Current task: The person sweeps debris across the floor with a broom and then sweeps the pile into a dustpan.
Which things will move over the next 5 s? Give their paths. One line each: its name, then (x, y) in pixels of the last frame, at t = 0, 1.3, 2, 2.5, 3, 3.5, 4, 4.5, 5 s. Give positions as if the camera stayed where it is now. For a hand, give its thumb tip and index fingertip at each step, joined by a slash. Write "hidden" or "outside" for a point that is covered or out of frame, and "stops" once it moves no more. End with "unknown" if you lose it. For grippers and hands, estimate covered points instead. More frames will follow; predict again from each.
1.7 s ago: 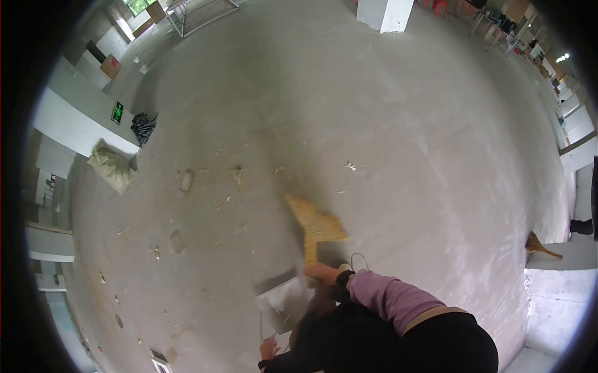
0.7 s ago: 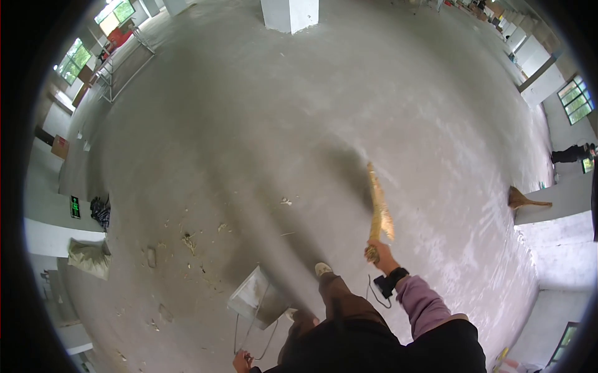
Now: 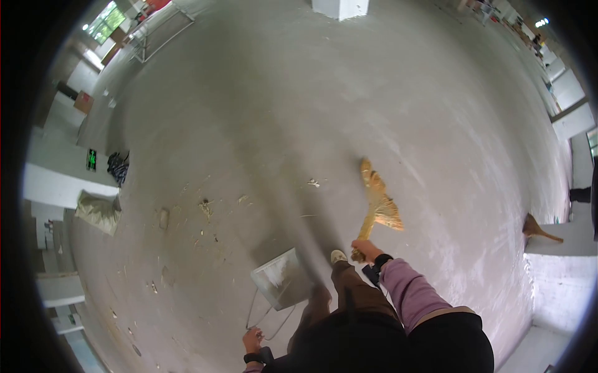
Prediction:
straw broom: (377, 203) (397, 189) (409, 149) (286, 179) (224, 213) (284, 133) (243, 145) (202, 163) (267, 132)
metal dustpan with wire handle: (282, 280) (281, 285) (293, 231) (276, 273) (272, 302) (255, 269) (243, 240) (247, 240) (240, 252)
pile of straw debris: (206, 209) (206, 209) (206, 209) (206, 209) (206, 209) (206, 209) (206, 209) (163, 171) (208, 212)
left hand: (255, 328)/(258, 330) (258, 327)/(260, 330) (263, 291)/(265, 292) (281, 316)/(282, 317) (281, 323)/(282, 325) (263, 308)/(267, 310) (250, 286)/(256, 288) (249, 281)/(254, 283) (249, 279)/(254, 280)
right hand: (351, 249)/(352, 249) (383, 221)/(383, 222) (384, 167)/(385, 172) (289, 236)/(287, 232) (260, 219)/(256, 215) (291, 145)/(293, 148) (256, 186)/(244, 180) (234, 161)/(230, 161) (280, 133)/(282, 138)

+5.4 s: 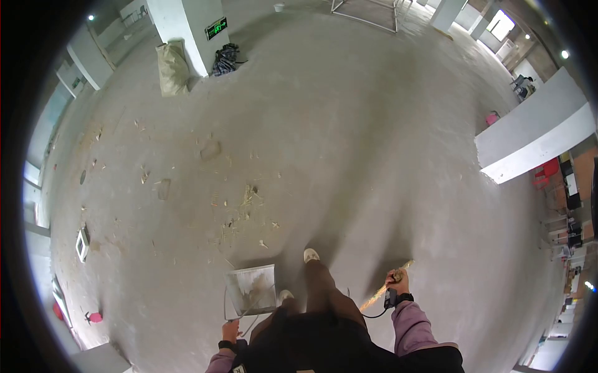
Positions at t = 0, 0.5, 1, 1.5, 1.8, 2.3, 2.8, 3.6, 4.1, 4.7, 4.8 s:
straw broom: (389, 283) (384, 184) (324, 161) (260, 195) (308, 223) (277, 247) (227, 226) (196, 220) (233, 232) (223, 243) (213, 235)
metal dustpan with wire handle: (251, 290) (260, 266) (266, 269) (261, 291) (256, 304) (259, 322) (259, 334) (262, 326) stops
pile of straw debris: (248, 199) (248, 199) (248, 199) (240, 193) (236, 208) (236, 208) (228, 214) (206, 207) (179, 206) stops
left hand: (242, 326)/(238, 324) (243, 319)/(245, 320) (258, 325)/(261, 325) (259, 330)/(262, 331) (258, 340)/(261, 340) (264, 355)/(266, 354) (273, 365)/(276, 364) (285, 369)/(288, 367) (286, 360)/(288, 358) (290, 354)/(293, 353) (292, 354)/(295, 353)
right hand: (398, 268)/(396, 270) (368, 175)/(367, 178) (304, 191)/(307, 194) (296, 221)/(293, 224) (334, 239)/(334, 244) (274, 259)/(275, 267) (258, 216)/(256, 223) (217, 209)/(217, 216) (258, 226)/(259, 234) (214, 233)/(218, 237) (203, 227)/(206, 230)

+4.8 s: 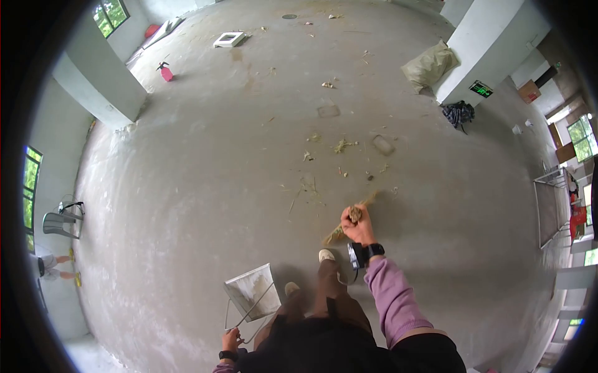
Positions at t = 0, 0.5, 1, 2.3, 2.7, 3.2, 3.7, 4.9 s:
straw broom: (353, 219) (379, 164) (395, 195) (261, 315) (324, 190) (338, 166) (335, 244) (238, 317)
metal dustpan with wire handle: (252, 293) (257, 284) (268, 272) outside (320, 358) (319, 338) (326, 344) (309, 344)
left hand: (235, 329)/(237, 331) (234, 327)/(237, 328) (235, 330)/(239, 331) outside outside outside outside outside
right hand: (358, 204)/(355, 209) (411, 194)/(406, 198) (377, 201)/(379, 207) (298, 300)/(299, 308) (381, 164)/(375, 182) (372, 183)/(372, 189) (386, 211)/(385, 220) (249, 308)/(256, 312)

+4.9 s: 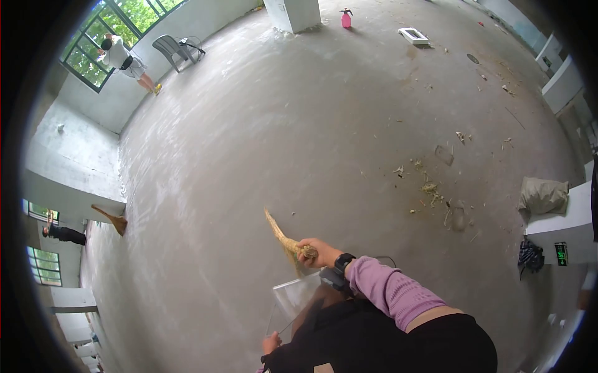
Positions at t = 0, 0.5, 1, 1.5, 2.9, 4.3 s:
straw broom: (288, 243) (356, 195) (436, 178) (356, 162) (336, 112) (351, 80)
metal dustpan with wire handle: (297, 297) (299, 281) (313, 256) (316, 254) (288, 207) (261, 134)
left hand: (276, 333)/(279, 340) (282, 321)/(280, 322) (287, 302)/(288, 307) (296, 281)/(298, 287) (271, 239)/(271, 240) (234, 161)/(233, 162)
right hand: (300, 245)/(300, 250) (395, 204)/(389, 209) (448, 190)/(445, 194) (381, 186)/(377, 191) (353, 131)/(349, 137) (346, 92)/(344, 94)

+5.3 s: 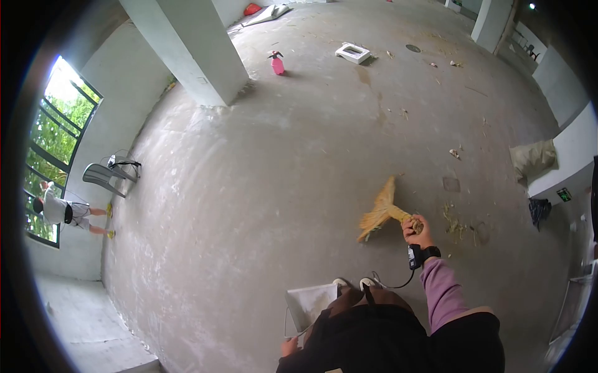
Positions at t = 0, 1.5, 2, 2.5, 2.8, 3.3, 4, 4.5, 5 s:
straw broom: (386, 211) (410, 141) (341, 127) (283, 128) (328, 118) (309, 106) (259, 107) (337, 72) (313, 62)
metal dustpan with wire handle: (310, 306) (299, 229) (281, 225) (268, 214) (266, 194) (263, 192) (261, 190) (270, 165) (259, 140)
left hand: (298, 338)/(297, 339) (266, 270)/(269, 273) (257, 256)/(260, 260) (252, 254)/(248, 252) (249, 232)/(247, 229) (249, 230)/(246, 226) (244, 217)/(243, 221) (244, 199)/(242, 194) (236, 163)/(237, 166)
right hand: (412, 216)/(409, 219) (427, 153)/(423, 156) (358, 146)/(355, 151) (311, 129)/(307, 133) (361, 123)/(357, 127) (314, 121)/(313, 125) (281, 103)/(279, 107) (357, 75)/(354, 78) (321, 72)/(321, 74)

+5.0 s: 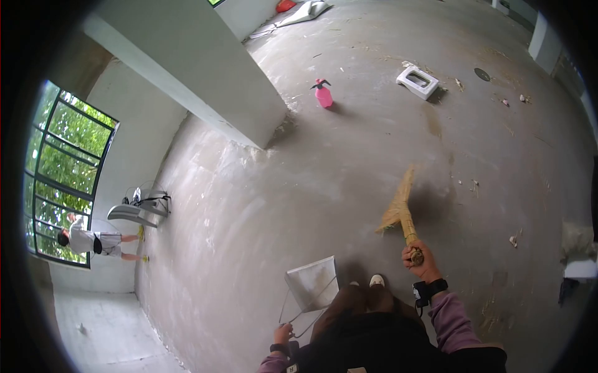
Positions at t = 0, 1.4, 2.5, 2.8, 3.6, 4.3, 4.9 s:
straw broom: (402, 209) (410, 171) (527, 263) (538, 276) (541, 317) (522, 372) outside
metal dustpan with wire handle: (313, 284) (303, 224) (421, 224) (442, 230) (454, 254) (516, 300) (528, 301)
left hand: (289, 324)/(290, 325) (272, 257)/(274, 259) (370, 217)/(367, 220) (396, 216)/(393, 220) (440, 241)/(434, 243) (517, 275)/(511, 275) (527, 290)/(524, 284)
right hand: (413, 243)/(412, 248) (433, 196)/(425, 197) (531, 297)/(528, 293) (525, 307)/(520, 306) (533, 345)/(531, 344) outside (504, 372)/outside

